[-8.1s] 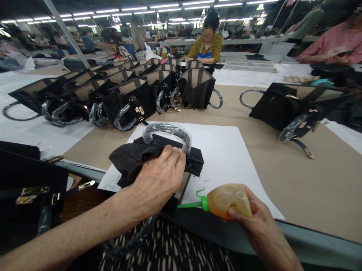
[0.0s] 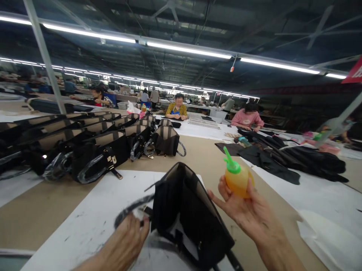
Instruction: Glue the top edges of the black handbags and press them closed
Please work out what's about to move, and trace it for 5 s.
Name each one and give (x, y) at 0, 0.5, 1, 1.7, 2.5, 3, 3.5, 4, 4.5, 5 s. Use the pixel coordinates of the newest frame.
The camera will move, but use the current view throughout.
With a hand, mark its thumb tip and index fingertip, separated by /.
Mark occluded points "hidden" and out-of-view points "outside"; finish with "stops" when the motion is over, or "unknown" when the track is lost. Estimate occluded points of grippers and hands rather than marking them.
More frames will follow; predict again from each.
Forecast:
black handbag with plastic-wrapped handles: (189, 218) (163, 199) (161, 198) (156, 203) (160, 201) (164, 195) (171, 189) (133, 211) (139, 213) (141, 211)
glue squeeze bottle with green nozzle: (238, 178) (224, 183) (209, 159) (191, 155) (193, 159) (189, 161) (207, 175) (226, 190) (216, 184) (213, 183)
left hand: (133, 227)/(147, 212) (171, 193)/(170, 175) (171, 197)/(181, 183) (125, 206)/(130, 210) (165, 202)/(164, 193) (156, 178)/(143, 175) (150, 171)/(152, 173) (147, 172)/(153, 175) (160, 178)/(162, 179) (161, 176)/(164, 179)
right hand: (249, 175)/(234, 170) (234, 177)/(219, 174) (216, 156)/(205, 154) (193, 152)/(188, 149) (195, 156)/(190, 152) (189, 159)/(185, 153) unknown

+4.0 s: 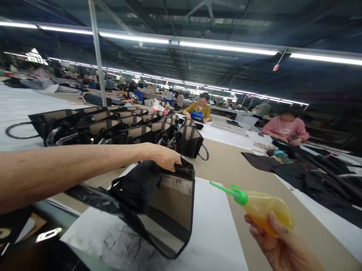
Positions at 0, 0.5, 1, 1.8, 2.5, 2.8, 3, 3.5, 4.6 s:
black handbag with plastic-wrapped handles: (158, 205) (162, 207) (165, 206) (165, 208) (165, 211) (166, 213) (167, 212) (168, 213) (155, 212)
glue squeeze bottle with green nozzle: (266, 212) (250, 200) (248, 199) (246, 211) (249, 210) (246, 214) (243, 223) (236, 246) (233, 242)
left hand: (174, 169)/(178, 174) (184, 178)/(185, 179) (185, 177)/(187, 179) (186, 178)/(188, 180) (186, 178)/(187, 181) (186, 179)/(188, 181) (187, 180)/(188, 182) (187, 183)/(189, 185) (171, 181)/(174, 181)
right hand: (265, 212)/(261, 202) (250, 202)/(255, 190) (245, 203)/(252, 190) (249, 213)/(252, 201) (245, 212)/(251, 200) (242, 215)/(249, 203) (240, 225)/(246, 212) (234, 249)/(237, 231) (234, 240)/(230, 229)

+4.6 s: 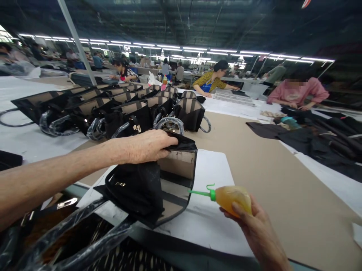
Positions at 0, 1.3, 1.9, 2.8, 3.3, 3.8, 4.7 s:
black handbag with plastic-wrapped handles: (153, 181) (152, 187) (149, 192) (149, 195) stops
glue squeeze bottle with green nozzle: (232, 200) (207, 175) (209, 183) (207, 195) (204, 209) (204, 225) (204, 235)
left hand: (167, 151)/(171, 152) (160, 173)/(163, 172) (153, 184)/(159, 182) (153, 185)/(159, 183) (157, 183)/(161, 181) (158, 182)/(163, 178) (160, 178)/(163, 176)
right hand: (233, 199)/(230, 190) (204, 175)/(209, 171) (208, 183)/(210, 179) (206, 195)/(206, 189) (203, 209)/(204, 202) (202, 228)/(203, 216) (204, 231)/(200, 223)

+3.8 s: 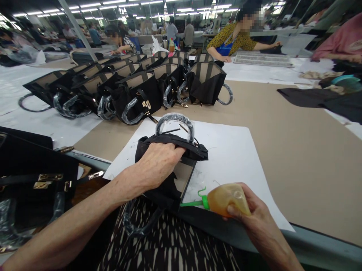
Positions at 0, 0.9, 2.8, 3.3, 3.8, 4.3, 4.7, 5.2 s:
black handbag with plastic-wrapped handles: (169, 172) (168, 171) (166, 135) (181, 157) (182, 156) (185, 153) (179, 161) (185, 155)
glue squeeze bottle with green nozzle: (227, 201) (228, 209) hidden (320, 108) (248, 79) (305, 75) (279, 102) (258, 100)
left hand: (175, 159)/(179, 154) (176, 154)/(179, 152) (191, 131)/(200, 132) (189, 197)/(187, 199) unknown

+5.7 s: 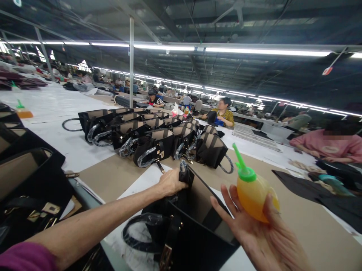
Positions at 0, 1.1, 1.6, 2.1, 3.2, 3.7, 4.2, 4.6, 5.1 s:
black handbag with plastic-wrapped handles: (191, 224) (191, 219) (168, 231) (169, 232) (168, 236) (168, 237) (168, 239) (169, 237) (179, 217)
glue squeeze bottle with green nozzle: (256, 196) (295, 228) (295, 259) (273, 233) (266, 240) (262, 254) outside outside outside
left hand: (187, 186)/(181, 177) (205, 168)/(207, 170) (198, 194)/(203, 196) (201, 199)/(204, 201) (200, 201)/(203, 202) (200, 202)/(205, 201) (200, 202)/(205, 203) (200, 201)/(204, 203) (205, 188)/(207, 189)
right hand: (266, 189)/(245, 183) (292, 231)/(278, 210) (294, 264)/(296, 239) (269, 234)/(278, 218) (263, 242)/(269, 228) (259, 255)/(265, 240) outside/(259, 266) outside outside

